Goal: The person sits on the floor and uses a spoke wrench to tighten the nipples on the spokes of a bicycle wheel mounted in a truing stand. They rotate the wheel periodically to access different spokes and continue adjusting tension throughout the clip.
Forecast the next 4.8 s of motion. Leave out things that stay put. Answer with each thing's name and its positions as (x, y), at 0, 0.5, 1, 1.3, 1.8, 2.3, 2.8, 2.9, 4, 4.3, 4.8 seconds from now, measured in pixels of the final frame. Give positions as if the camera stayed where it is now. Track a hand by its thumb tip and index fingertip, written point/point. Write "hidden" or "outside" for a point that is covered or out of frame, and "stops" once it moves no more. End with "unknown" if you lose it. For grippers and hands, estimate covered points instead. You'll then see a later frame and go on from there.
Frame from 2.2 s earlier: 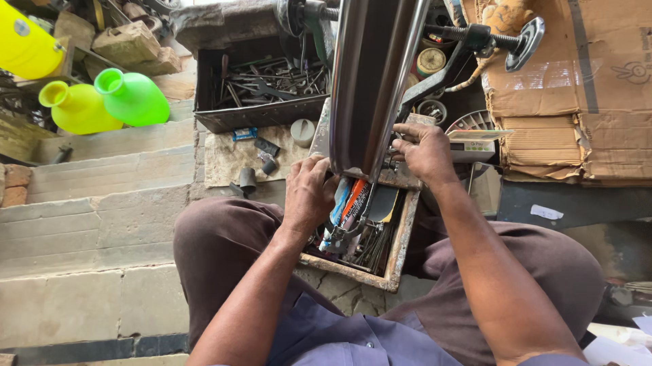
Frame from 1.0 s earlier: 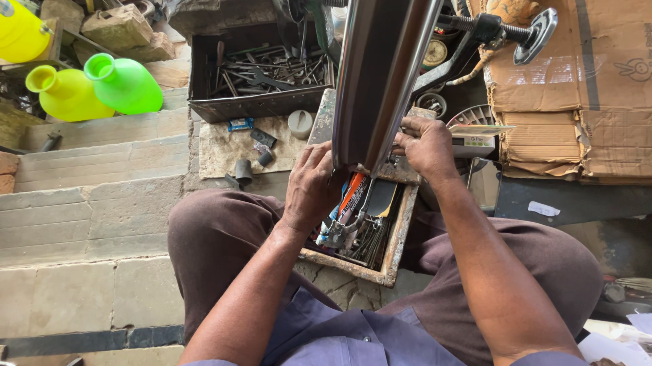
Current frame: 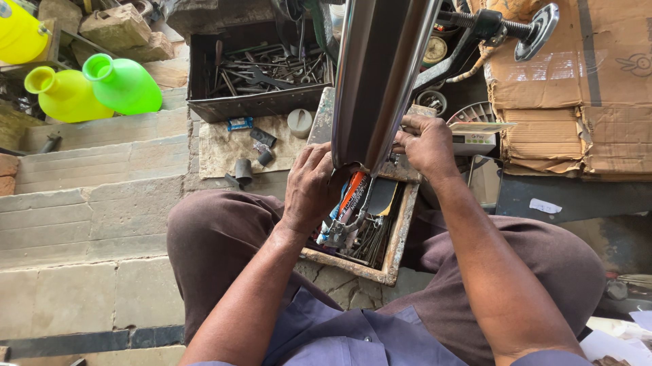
chrome spoked wheel: (377, 71) (375, 71) (369, 70) (363, 71) (318, 50) (305, 55) (301, 55) (302, 54) (286, 50) (289, 43) (279, 31)
small round metal spoke wrench: hidden hidden (389, 132) (386, 132) (366, 121) (357, 125) (358, 130) (355, 132) (336, 159) (332, 160) hidden
left hand: (355, 167)/(347, 149) (348, 167)/(345, 152) (338, 154)/(329, 140) (331, 123)/(326, 122) (325, 124)/(331, 111) (350, 120)/(353, 108) (350, 124)/(351, 112) (351, 127)/(351, 113) (294, 123)/(303, 108) (311, 159)/(316, 142) (315, 136)/(323, 114)
right hand: (395, 133)/(392, 121) (396, 133)/(393, 121) (392, 136)/(389, 120) (390, 134)/(387, 118) (365, 123)/(372, 108) (362, 133)/(359, 120) (357, 142)/(359, 122) (357, 146)/(356, 127) (350, 174)/(336, 169) (341, 166)/(335, 166) (363, 138)/(363, 127)

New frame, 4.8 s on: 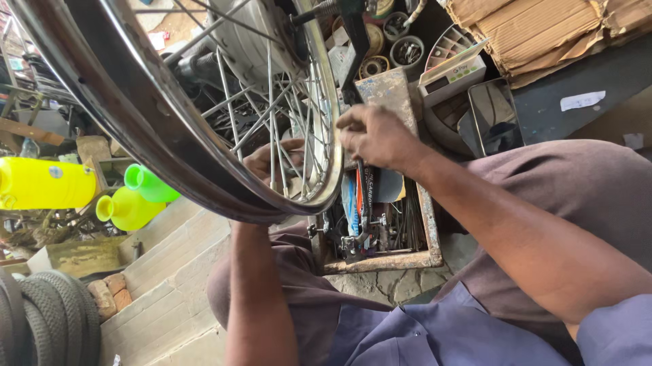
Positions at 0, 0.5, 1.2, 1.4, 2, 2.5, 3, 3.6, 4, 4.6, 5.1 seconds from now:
chrome spoked wheel: (209, 97) (203, 96) (203, 99) (202, 100) (204, 109) (204, 107) (202, 105) (203, 106) (207, 113) (256, 110) (280, 116)
small round metal spoke wrench: hidden hidden (308, 145) (309, 146) (297, 180) (315, 169) (313, 164) (314, 165) hidden hidden hidden
left hand: (288, 169)/(292, 139) (309, 149)/(318, 141) (307, 145)/(302, 135) (312, 141)/(308, 131) (278, 173)/(307, 165) (319, 150)/(310, 152) (304, 147)/(317, 143) (315, 156)/(306, 139) (321, 149)/(322, 145) (246, 145)/(246, 135) (209, 104)/(219, 123)
right hand: (340, 139)/(338, 127) (336, 149)/(337, 140) (334, 154)/(335, 144) (338, 143)/(339, 132) (328, 167)/(331, 164) (334, 140)/(337, 137) (333, 143)/(338, 142) (333, 145)/(337, 141) (337, 144)/(339, 142) (335, 130)/(338, 125) (380, 86)/(383, 74)

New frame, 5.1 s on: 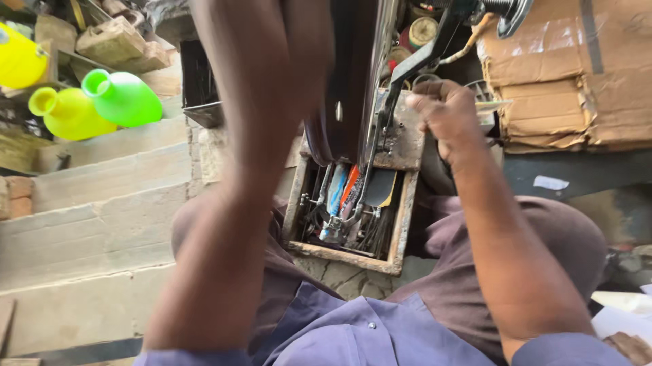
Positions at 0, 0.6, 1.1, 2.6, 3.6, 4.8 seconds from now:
chrome spoked wheel: (351, 71) (357, 57) (366, 60) (364, 63) (363, 66) (359, 64)
left hand: (296, 27)/(293, 51) (320, 165)/(314, 154) (328, 157)/(325, 142) (343, 164)/(340, 150) (350, 166)/(341, 150) (341, 161)/(340, 153)
right hand: (409, 100)/(413, 91) (379, 120)/(394, 114) stops

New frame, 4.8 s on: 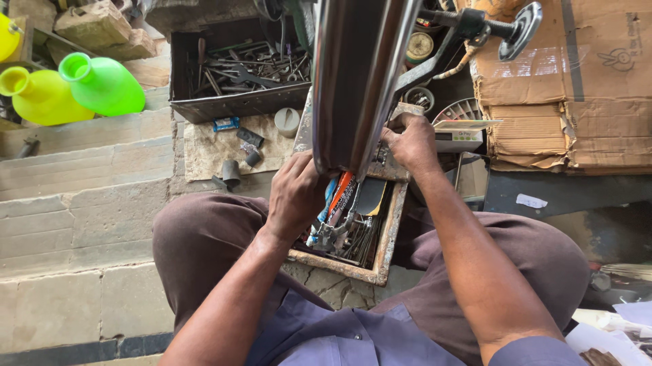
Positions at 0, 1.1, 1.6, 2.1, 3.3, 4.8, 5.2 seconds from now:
chrome spoked wheel: (359, 73) (351, 78) (349, 74) (328, 74) (276, 48) (320, 62) (280, 31)
left hand: (335, 169)/(333, 160) (327, 156)/(314, 142) (328, 158)/(324, 147) (322, 168)/(326, 164) (324, 123)/(327, 109) (311, 165)/(313, 141) (306, 144)/(317, 130)
right hand: (375, 130)/(386, 127) (368, 133)/(386, 132) (369, 132)/(386, 128) (365, 130)/(386, 126) (343, 132)/(346, 120) (360, 129)/(351, 139) (339, 129)/(344, 117)

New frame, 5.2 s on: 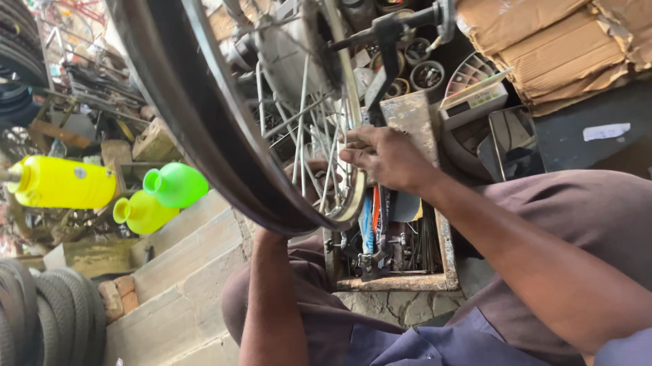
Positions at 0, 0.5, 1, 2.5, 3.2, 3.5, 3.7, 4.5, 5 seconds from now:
chrome spoked wheel: (255, 102) (244, 106) (265, 108) (329, 94) (329, 97) (328, 100) (307, 104) (273, 110) (315, 103)
small round metal spoke wrench: (344, 163) (345, 159) (351, 161) hidden (382, 130) (378, 140) (370, 148) (351, 163) (377, 166)
left hand: (317, 186)/(325, 165) (333, 177)/(332, 157) (341, 162)/(338, 159) (326, 154)/(335, 149) (330, 152)/(339, 144) (339, 162)/(339, 142) (348, 160)/(347, 152) (336, 147)/(342, 158) (327, 155)/(343, 142)
right hand: (343, 157)/(348, 140) (339, 147)/(346, 127) (346, 148)/(350, 130) (375, 156)/(372, 156) (391, 129)/(380, 115) (380, 144)/(375, 127) (373, 151)/(370, 132) (352, 169)/(344, 151) (379, 168)/(368, 155)

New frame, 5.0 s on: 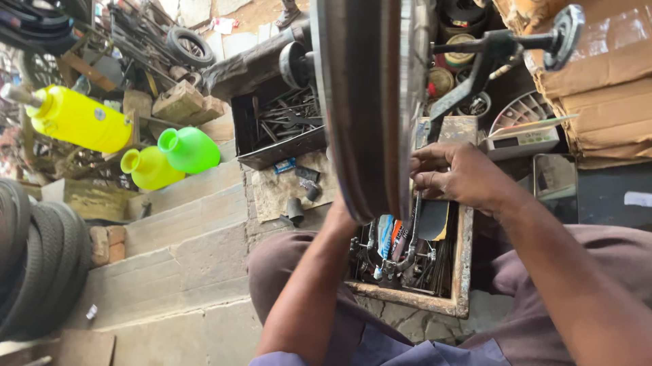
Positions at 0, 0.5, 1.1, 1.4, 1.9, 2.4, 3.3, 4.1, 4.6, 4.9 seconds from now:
chrome spoked wheel: (369, 102) (412, 96) (412, 101) (416, 104) (418, 107) (398, 103) (386, 100) (398, 82) (407, 83) (416, 75)
small round metal spoke wrench: (415, 178) hidden hidden hidden hidden hidden (433, 143) (437, 152) (442, 157) hidden
left hand: (365, 155)/(382, 147) (375, 146)/(391, 155) (394, 164)/(395, 158) (391, 158)/(393, 159) (390, 156)/(395, 158) (395, 182)/(391, 154) (339, 58)/(341, 67) (368, 199)/(361, 190) (371, 196)/(368, 190) (375, 196)/(371, 188)
right hand: (417, 181)/(408, 165) (424, 173)/(429, 163) (424, 179)/(425, 177) (426, 176)/(429, 170) (428, 171)/(428, 172) (427, 165)/(419, 149) (438, 140)/(439, 132) (436, 148)/(438, 145) stops

